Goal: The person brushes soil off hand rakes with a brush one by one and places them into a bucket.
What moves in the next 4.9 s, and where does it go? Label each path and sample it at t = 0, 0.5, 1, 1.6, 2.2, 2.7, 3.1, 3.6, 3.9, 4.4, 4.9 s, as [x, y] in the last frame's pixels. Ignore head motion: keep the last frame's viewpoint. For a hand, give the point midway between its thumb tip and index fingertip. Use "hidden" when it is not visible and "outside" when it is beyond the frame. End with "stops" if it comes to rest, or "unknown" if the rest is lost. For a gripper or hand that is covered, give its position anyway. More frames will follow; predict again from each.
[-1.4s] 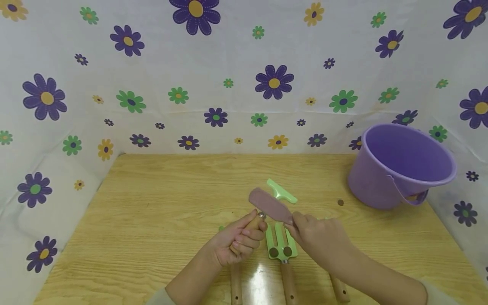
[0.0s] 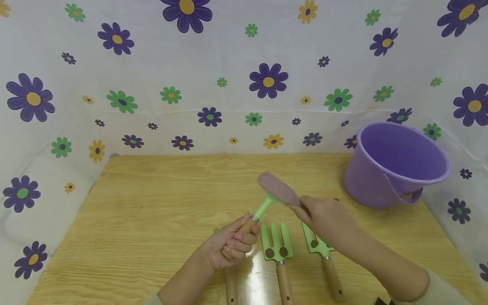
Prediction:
pink cleaning brush: [287, 194] [286, 193] [287, 194] [289, 197] [297, 189] [301, 185] [286, 200] [276, 213] [275, 213] [276, 209] [284, 199]
right hand: [288, 207] [284, 205] [286, 207] [287, 209] [291, 200] [297, 202] [287, 216] [279, 225] [276, 224] [280, 220] [287, 211]

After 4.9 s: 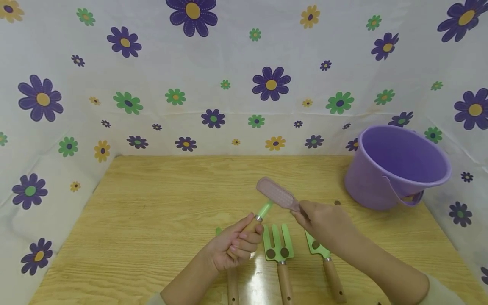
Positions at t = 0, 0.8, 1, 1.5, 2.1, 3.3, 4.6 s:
pink cleaning brush: [286, 199] [291, 193] [289, 193] [288, 193] [289, 199] [292, 186] [275, 216]
right hand: [288, 212] [290, 208] [289, 205] [287, 207] [286, 211] [285, 201] [277, 227]

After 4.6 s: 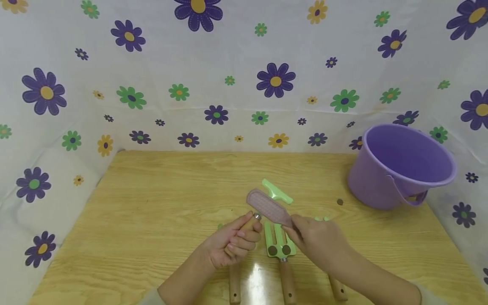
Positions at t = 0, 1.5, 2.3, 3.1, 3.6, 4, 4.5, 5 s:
pink cleaning brush: [278, 213] [293, 195] [292, 195] [298, 200] [307, 197] [313, 200] [328, 216] [338, 231]
green hand rake with wooden handle: [256, 217] [258, 221] [256, 222] [249, 217] [237, 224] [229, 223] [229, 203] [243, 193]
left hand: [244, 215] [245, 218] [243, 220] [238, 217] [228, 225] [224, 227] [224, 209] [234, 200]
right hand: [279, 224] [294, 212] [291, 211] [293, 212] [300, 209] [306, 213] [324, 229] [337, 243]

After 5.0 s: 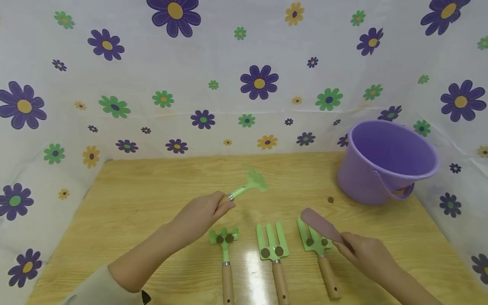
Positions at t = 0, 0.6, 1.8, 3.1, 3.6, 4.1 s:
pink cleaning brush: [328, 230] [328, 237] [341, 251] [344, 252] [343, 252] [340, 247]
green hand rake with wooden handle: [230, 197] [261, 188] [322, 160] [369, 157] [381, 159] hidden
left hand: [223, 205] [247, 197] [306, 168] [349, 147] [340, 150] [330, 174]
right hand: [327, 241] [326, 247] [339, 257] stops

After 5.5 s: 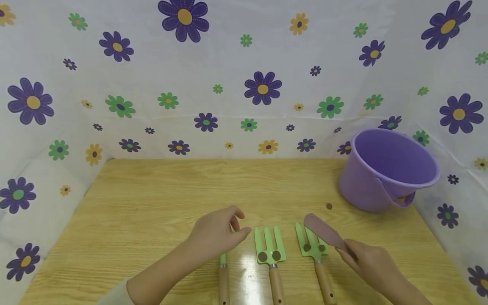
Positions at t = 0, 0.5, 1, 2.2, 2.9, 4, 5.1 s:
pink cleaning brush: [330, 236] [322, 226] [315, 221] [301, 217] [287, 213] [260, 216] [254, 221]
green hand rake with wooden handle: [223, 268] [223, 268] [223, 268] [213, 259] [212, 249] [228, 233] [228, 232]
left hand: [239, 221] [220, 248] [218, 270] [209, 263] [208, 252] [222, 236] [222, 236]
right hand: [330, 246] [322, 235] [316, 232] [302, 224] [288, 221] [263, 228] [257, 232]

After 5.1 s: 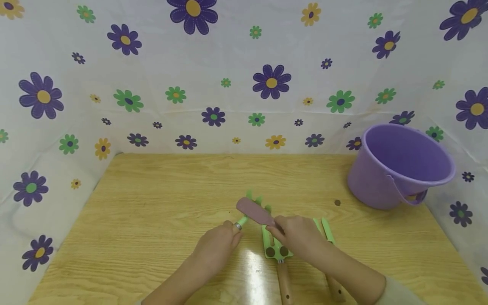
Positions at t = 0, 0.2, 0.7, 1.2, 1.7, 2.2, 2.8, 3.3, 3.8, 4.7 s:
pink cleaning brush: [262, 216] [262, 214] [263, 214] [267, 210] [276, 198] [281, 191] [269, 196] [258, 210] [257, 215] [263, 211]
green hand rake with wooden handle: [237, 227] [236, 225] [233, 224] [233, 221] [227, 219] [227, 220] [232, 220] [239, 220] stops
left hand: [230, 231] [228, 231] [225, 229] [225, 227] [220, 227] [220, 226] [226, 226] [232, 226] stops
right hand: [265, 228] [265, 224] [266, 217] [279, 214] [286, 205] [285, 202] [271, 211] [260, 222] [259, 226] [267, 217]

